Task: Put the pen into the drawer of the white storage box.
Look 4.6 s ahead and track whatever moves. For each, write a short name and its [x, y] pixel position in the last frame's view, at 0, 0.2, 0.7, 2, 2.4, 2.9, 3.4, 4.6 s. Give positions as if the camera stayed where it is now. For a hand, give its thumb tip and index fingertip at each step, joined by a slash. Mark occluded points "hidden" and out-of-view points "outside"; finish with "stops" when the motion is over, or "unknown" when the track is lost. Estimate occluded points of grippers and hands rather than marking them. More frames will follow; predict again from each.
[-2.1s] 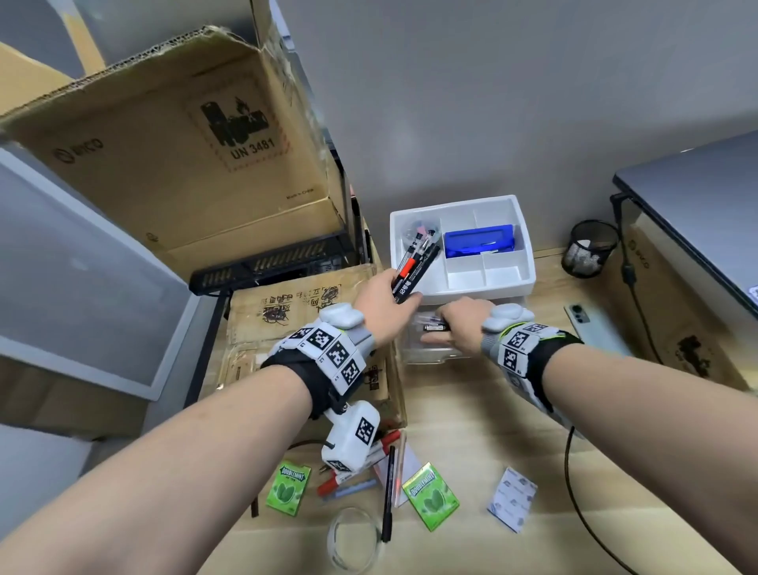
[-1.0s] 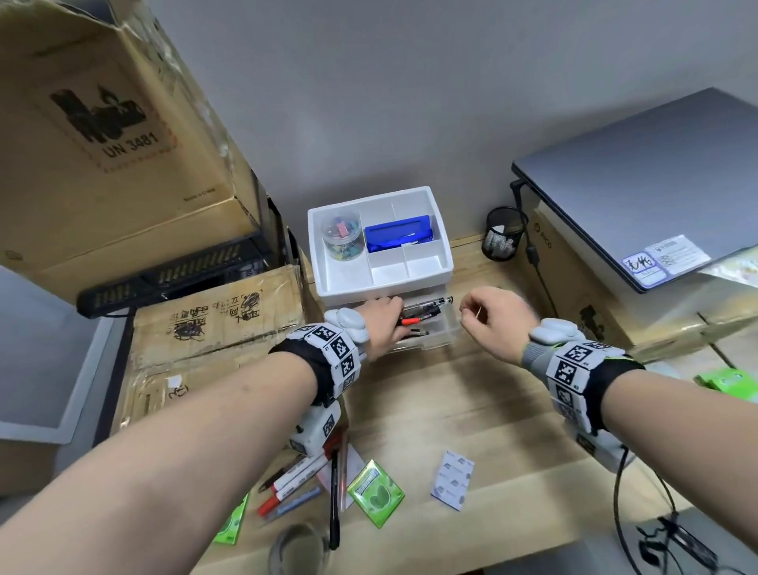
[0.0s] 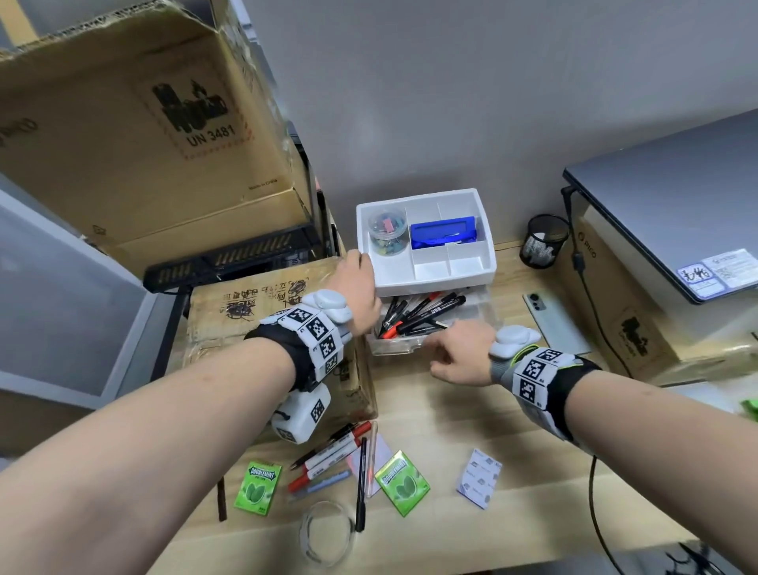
bunch of red and white markers: [329, 458] [329, 458] [329, 458] [329, 458] [323, 458] [338, 451] [331, 458] [437, 313]
black pen and wooden pencil: [362, 480] [362, 480] [362, 480] [362, 480] [364, 478] [390, 462] [407, 451] [468, 263]
left hand: [376, 293]/[367, 268] [374, 296]/[365, 269] [376, 301]/[365, 268] [272, 490]/[272, 481] [303, 494]/[300, 455] [313, 483]/[315, 455] [301, 472]/[307, 457] [391, 318]/[397, 296]
right hand: [430, 363]/[427, 352] [431, 353]/[420, 332] [436, 334]/[437, 318] [349, 470]/[373, 472] [355, 471]/[364, 474] [376, 444]/[384, 458] [395, 437]/[394, 445] [448, 262]/[473, 288]

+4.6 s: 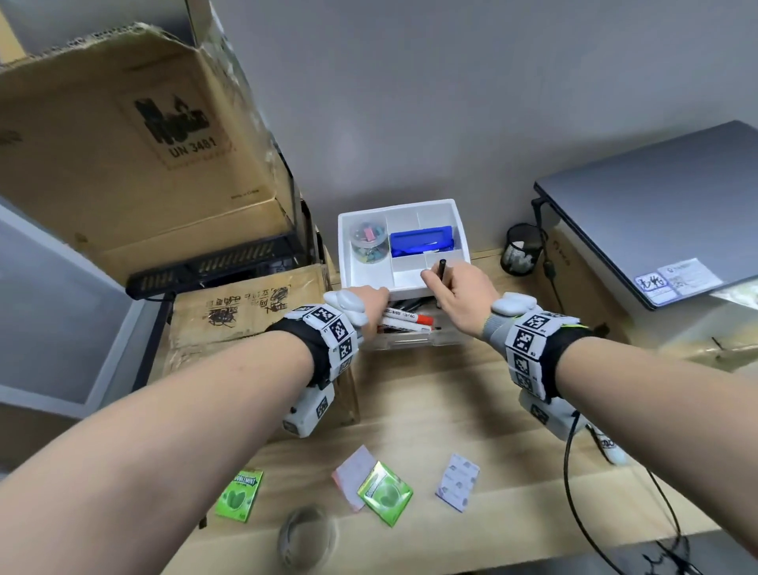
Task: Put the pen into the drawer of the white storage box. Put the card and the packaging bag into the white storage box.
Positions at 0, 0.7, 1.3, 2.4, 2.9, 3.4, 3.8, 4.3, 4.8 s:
clear plastic drawer: [417, 330] [417, 330] [406, 323] [406, 307] stops
bunch of red and white markers: [406, 320] [378, 323] [378, 323] hidden hidden hidden hidden hidden hidden
pale pink card: [353, 475] [353, 475] [353, 475] [353, 475] [359, 468] [365, 462] [366, 461] [386, 422] [379, 337]
white patterned card: [457, 481] [457, 481] [457, 481] [457, 481] [452, 485] [443, 486] [438, 483] [409, 410] [399, 345]
left hand: [370, 324]/[376, 304] [348, 305]/[345, 283] [352, 279]/[339, 254] [358, 294]/[346, 272] [389, 458]/[393, 450] [358, 503]/[346, 458] [350, 456]/[343, 460] [376, 417]/[378, 420] [369, 357]/[383, 333]
right hand: [423, 270]/[447, 295] [400, 322]/[407, 315] [396, 357]/[392, 346] [425, 373]/[426, 360] [453, 483]/[463, 452] [441, 512]/[458, 469] [448, 478]/[448, 468] [417, 398]/[421, 400] [404, 325]/[402, 329]

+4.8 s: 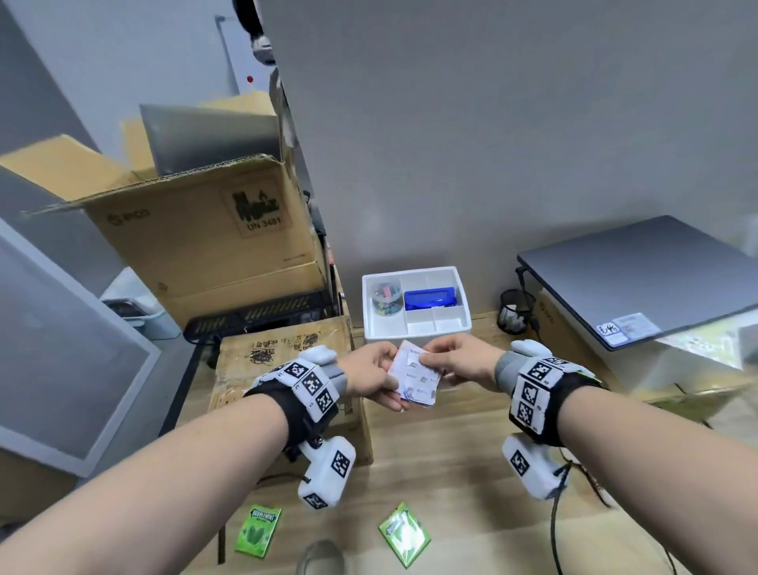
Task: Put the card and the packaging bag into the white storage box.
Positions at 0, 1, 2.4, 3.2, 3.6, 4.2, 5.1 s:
pale pink card: [398, 371] [375, 318] hidden hidden hidden hidden hidden
white patterned card: [416, 373] [384, 317] [392, 322] stops
green gum packet: [404, 535] [404, 535] [404, 535] [404, 535] [404, 535] [404, 535] [372, 524]
clear plastic drawer: [418, 371] [418, 371] [418, 371] [419, 374] [419, 391] [417, 399] [417, 399]
left hand: [392, 384]/[403, 365] [368, 326]/[366, 308] [378, 357]/[370, 306] [378, 360]/[370, 314] [371, 352]/[369, 309] [380, 410]/[382, 402] [276, 535]/[249, 509]
right hand: [419, 358]/[418, 362] [388, 302]/[386, 304] [422, 388]/[418, 381] [417, 385]/[417, 379] [422, 412]/[422, 408] [419, 484]/[415, 474] [355, 507]/[379, 494]

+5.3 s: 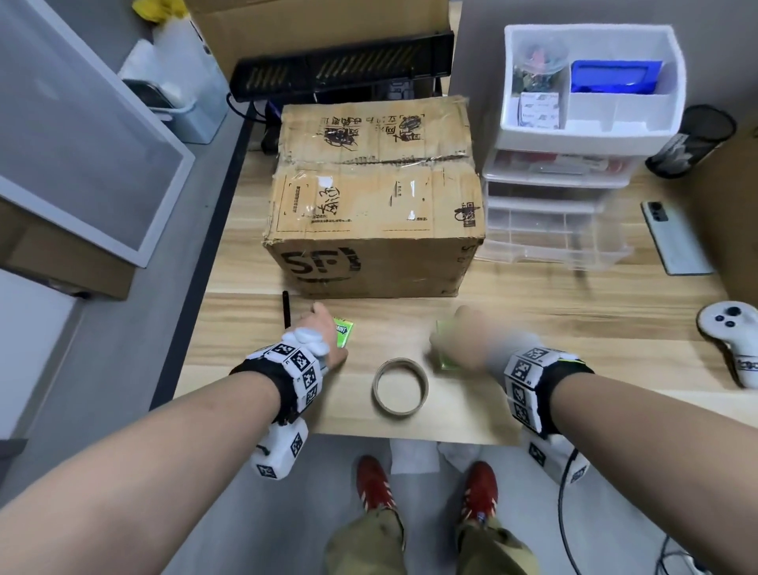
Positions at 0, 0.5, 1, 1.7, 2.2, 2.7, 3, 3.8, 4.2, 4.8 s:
green gum packet: [340, 333] [397, 333] [526, 290] [560, 209] [602, 180] [603, 175] [646, 136] [646, 136] hidden hidden
green gum packet: [445, 350] [436, 331] [556, 304] [574, 211] [585, 208] [581, 214] [632, 172] [632, 172] hidden hidden
clear plastic drawer: [552, 231] [552, 231] [552, 231] [552, 231] [552, 231] [552, 231] [567, 218] [561, 204] [564, 192] [571, 192]
left hand: [348, 352]/[319, 323] [396, 325]/[391, 321] [523, 291]/[518, 291] [527, 139]/[521, 127] [513, 222]/[516, 220] [519, 218]/[516, 212] [537, 170]/[522, 171] [522, 117]/[509, 98] [524, 115]/[511, 78] [541, 203]/[547, 187]
right hand: [430, 334]/[453, 326] [442, 317]/[445, 320] [530, 286]/[530, 279] [558, 208]/[569, 212] [575, 223]/[576, 206] [570, 227]/[566, 205] [544, 239]/[546, 242] [537, 242]/[539, 226] [526, 229]/[528, 206] [519, 300]/[523, 302]

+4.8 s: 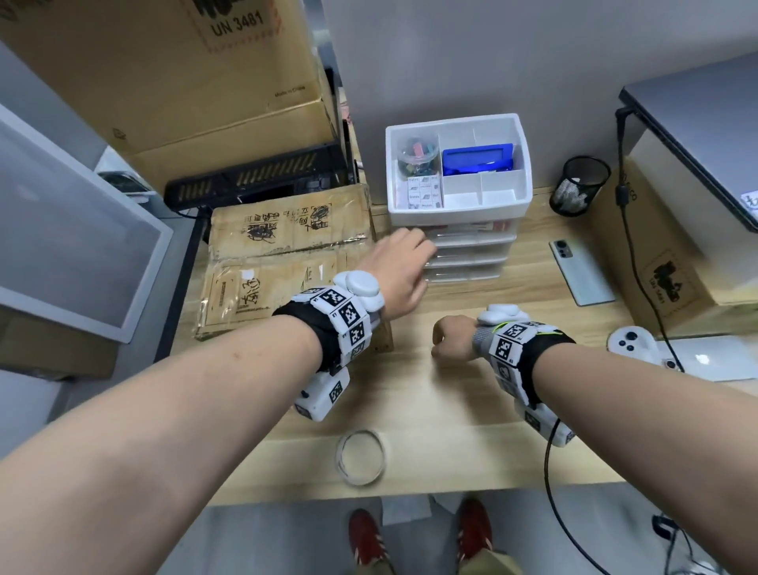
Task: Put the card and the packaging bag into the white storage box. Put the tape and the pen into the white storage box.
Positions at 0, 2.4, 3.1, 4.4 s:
clear plastic drawer: [462, 273] [462, 273] [462, 273] [451, 291]
roll of clear tape: [360, 458] [466, 375] [467, 322] [448, 340]
thin dark pen: hidden [427, 377] [433, 190] [436, 182]
left hand: [419, 275]/[425, 259] [402, 394]/[404, 393] [412, 214]/[412, 209] [423, 212]/[427, 208]
right hand: [435, 351]/[443, 350] [458, 369]/[471, 361] [463, 289]/[466, 284] [454, 315]/[454, 307]

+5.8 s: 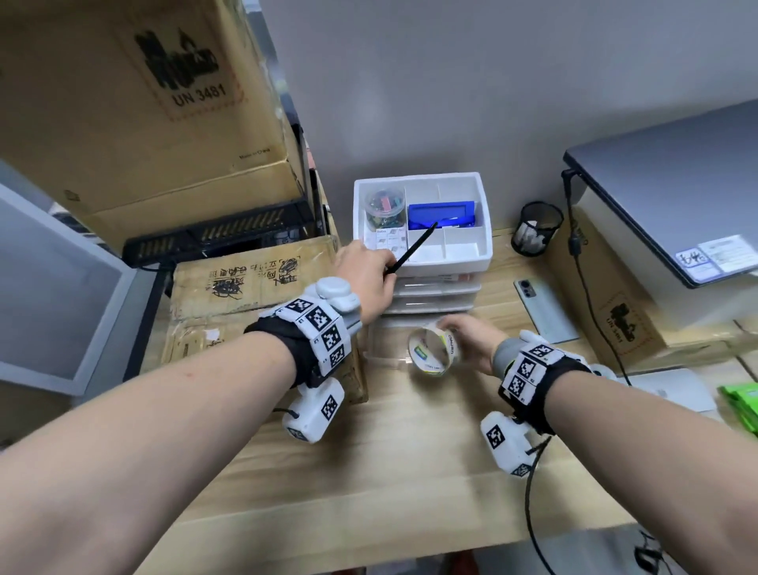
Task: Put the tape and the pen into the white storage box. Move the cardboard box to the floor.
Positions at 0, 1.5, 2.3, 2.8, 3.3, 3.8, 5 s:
clear plastic drawer: [415, 340] [415, 340] [421, 332] [423, 321] [420, 315] [420, 315] hidden
roll of clear tape: [431, 350] hidden [428, 318] hidden hidden hidden hidden
thin dark pen: [411, 250] hidden [399, 327] hidden hidden hidden hidden
taped brown cardboard box: [251, 306] [251, 306] [251, 306] [251, 306] [251, 306] [251, 306] [256, 337]
left hand: [395, 276]/[396, 271] [414, 322]/[420, 326] [360, 247]/[354, 250] [363, 249]/[364, 253] [365, 251]/[352, 237] [363, 250]/[348, 231] [194, 332]/[173, 345]
right hand: [432, 328]/[435, 332] [438, 345]/[433, 343] [417, 368]/[419, 347] [411, 349]/[419, 338] [429, 339]/[430, 325] [424, 333]/[428, 320] [309, 300]/[328, 318]

